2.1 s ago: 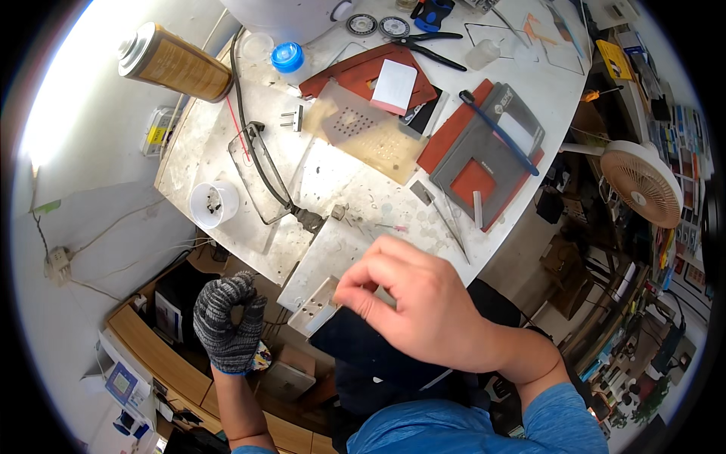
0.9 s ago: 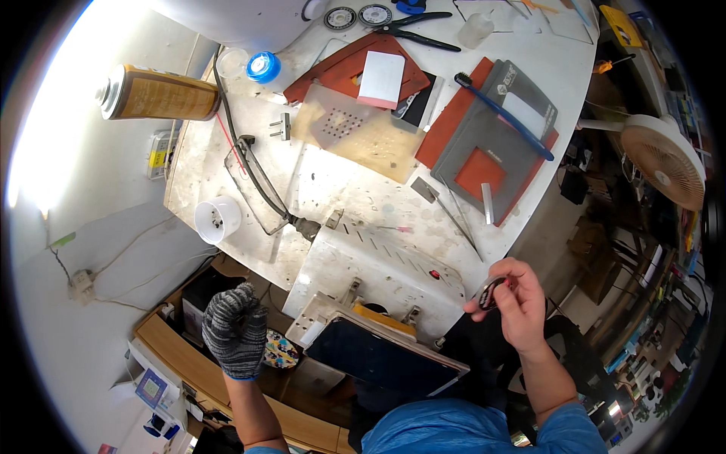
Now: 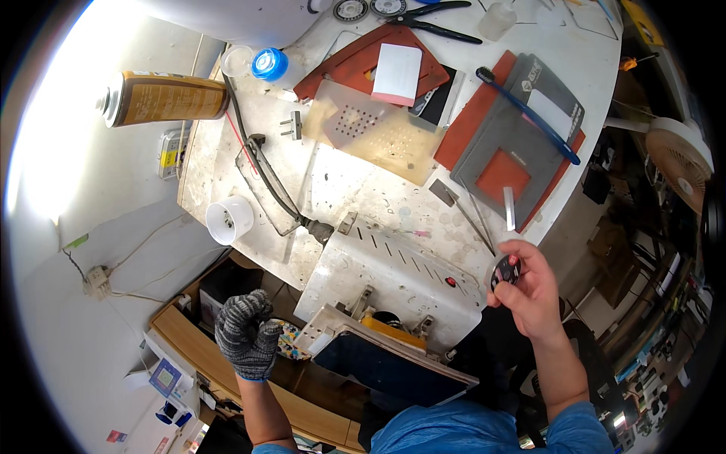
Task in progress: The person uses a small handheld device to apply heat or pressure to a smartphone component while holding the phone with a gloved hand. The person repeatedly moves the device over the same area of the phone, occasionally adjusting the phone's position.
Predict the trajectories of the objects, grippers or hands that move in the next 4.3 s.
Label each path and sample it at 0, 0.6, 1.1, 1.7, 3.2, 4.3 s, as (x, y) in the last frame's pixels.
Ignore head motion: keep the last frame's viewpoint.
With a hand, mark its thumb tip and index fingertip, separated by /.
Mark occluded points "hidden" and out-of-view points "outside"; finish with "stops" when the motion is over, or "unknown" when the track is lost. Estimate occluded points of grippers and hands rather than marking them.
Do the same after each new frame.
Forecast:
small black wire spool with red label: (504, 275) (476, 332) (452, 337) (460, 338) (441, 344) (498, 323)
left hand: (279, 321)/(257, 305) (278, 315)/(263, 299) (280, 312)/(269, 303) (281, 304)/(274, 290) (276, 299)/(269, 284) (290, 255)/(291, 239)
right hand: (498, 290)/(500, 247) (470, 337)/(472, 319) (452, 343)/(462, 322) (456, 346)/(461, 325) (453, 346)/(459, 331) (482, 326)/(482, 301)

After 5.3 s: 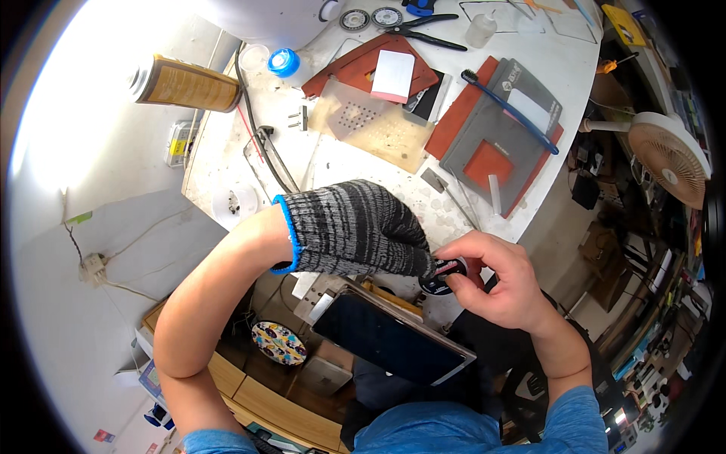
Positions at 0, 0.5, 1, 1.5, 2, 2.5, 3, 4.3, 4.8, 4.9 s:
small black wire spool with red label: (441, 277) (444, 256) (442, 246) (446, 247) (438, 254) (445, 251) (451, 247) (450, 251) stops
narrow silver metal blade: (495, 194) (495, 194) (495, 194) (495, 194) (491, 189) (508, 215) (395, 281) (362, 287) stops
left hand: (414, 259)/(406, 247) (432, 260)/(409, 243) (430, 246)/(408, 233) (435, 245)/(414, 230) (427, 251)/(412, 236) (431, 254)/(417, 235) (432, 246)/(421, 233) (433, 250)/(423, 235) stops
right hand: (456, 282)/(444, 252) (458, 261)/(446, 232) (456, 255)/(446, 225) (502, 220)/(499, 195) (492, 203)/(504, 188) (512, 226)/(511, 209) (403, 299)/(403, 276) (399, 319)/(380, 291) stops

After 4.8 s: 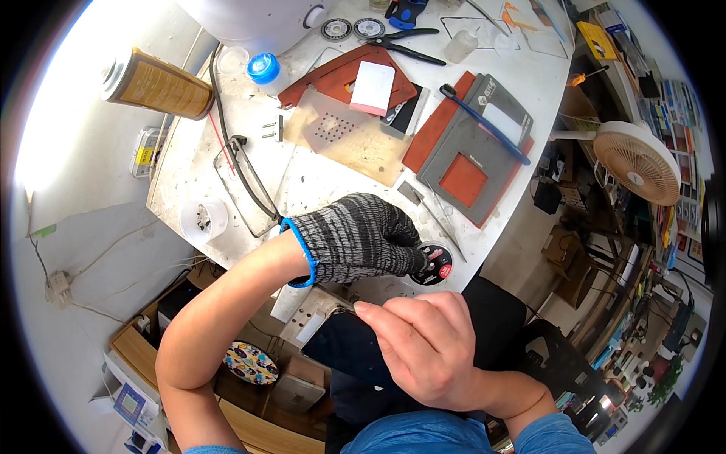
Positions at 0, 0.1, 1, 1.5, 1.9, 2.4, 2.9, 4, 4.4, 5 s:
small black wire spool with red label: (430, 264) (430, 265) (432, 268) (436, 275) (438, 276) (440, 278) (440, 280) (456, 300) (456, 302) (451, 306)
narrow silver metal blade: (346, 304) (345, 305) (345, 304) (349, 305) (346, 303) (346, 305) (345, 304) (460, 200) (482, 177) (482, 177)
left hand: (413, 266)/(398, 250) (412, 267)/(397, 251) (419, 270)/(403, 254) (423, 277)/(407, 261) (423, 280)/(410, 263) (421, 283)/(412, 264) (423, 283)/(416, 265) (444, 294)/(419, 281) (452, 295)/(422, 284) (400, 261)/(416, 250)
right hand: (387, 334)/(369, 307) (387, 334)/(369, 307) (384, 332)/(369, 307) (386, 331)/(372, 306) (385, 331)/(370, 306) (384, 331)/(370, 307) (384, 334)/(368, 308) (431, 340)/(428, 322) (502, 208)/(508, 191) (446, 324)/(448, 274)

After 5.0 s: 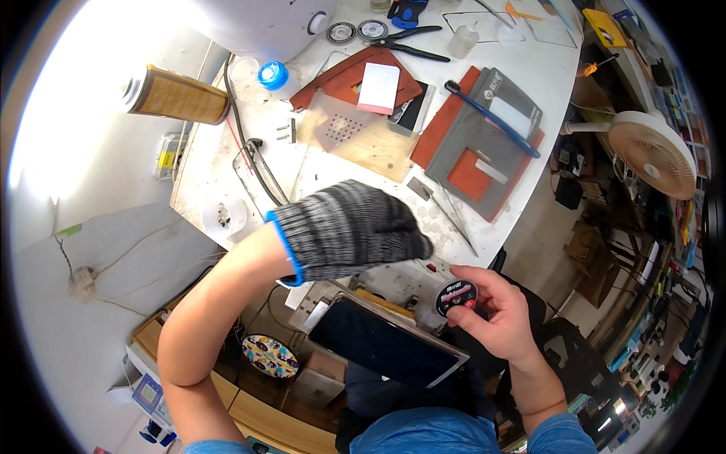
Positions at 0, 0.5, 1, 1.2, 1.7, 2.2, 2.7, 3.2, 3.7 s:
small black wire spool with red label: (457, 299) (454, 310) (460, 321) (465, 322) (465, 318) (450, 315) (457, 321) (476, 326) (485, 308)
left hand: (403, 253)/(420, 243) (294, 272)/(295, 262) (287, 306)/(286, 296) (293, 304)/(291, 293) (278, 301)/(280, 295) (241, 305)/(251, 303) (244, 302)/(251, 299) (280, 305)/(282, 300) (282, 304)/(281, 300)
right hand: (451, 316)/(454, 267) (448, 326)/(447, 286) (455, 336)/(452, 301) (459, 338)/(457, 303) (460, 333)/(459, 298) (446, 332)/(443, 293) (452, 335)/(448, 301) (470, 342)/(467, 309) (480, 326)/(483, 288)

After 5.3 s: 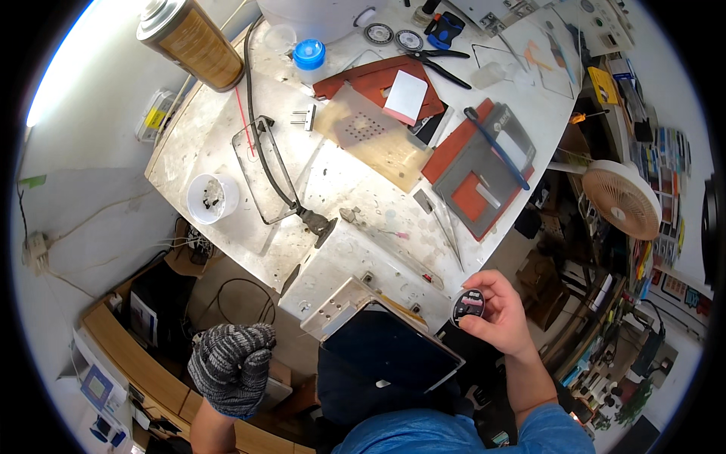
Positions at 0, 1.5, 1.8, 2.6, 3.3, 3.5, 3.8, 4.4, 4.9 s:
small black wire spool with red label: (468, 308) (435, 310) (437, 314) (452, 327) (462, 338) (466, 341) (471, 345) (479, 347) (469, 335)
left hand: (266, 344)/(266, 339) (192, 322)/(188, 311) (191, 324)/(188, 313) (210, 324)/(205, 316) (234, 325)/(225, 314) (245, 327)/(233, 315) (256, 329)/(244, 318) (197, 315)/(197, 277) (142, 302)/(156, 307)
right hand: (462, 324)/(466, 283) (424, 332)/(419, 291) (426, 337)/(422, 298) (442, 349)/(439, 312) (453, 356)/(449, 324) (456, 358)/(453, 329) (461, 360)/(459, 334) (471, 352)/(469, 334) (467, 343)/(461, 324)

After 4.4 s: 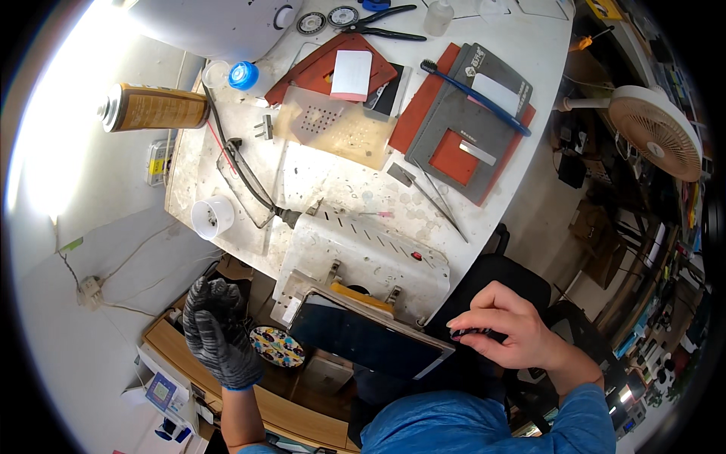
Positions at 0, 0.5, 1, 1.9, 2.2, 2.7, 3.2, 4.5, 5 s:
small black wire spool with red label: (471, 334) (456, 321) (450, 318) (482, 342) (496, 348) (499, 325) (469, 316) (420, 311) (417, 313)
left hand: (200, 313)/(201, 284) (174, 310)/(185, 313) (187, 312)/(195, 310) (213, 317)/(217, 313) (228, 313)/(232, 315) (234, 312)/(236, 315) (240, 316)/(241, 317) (242, 316)/(243, 317) (246, 320)/(246, 321)
right hand: (465, 339)/(456, 319) (457, 328)/(444, 308) (441, 332)/(433, 304) (475, 352)/(466, 333) (489, 355)/(481, 341) (505, 324)/(502, 303) (482, 314)/(465, 297) (432, 315)/(406, 295) (409, 329)/(396, 298)

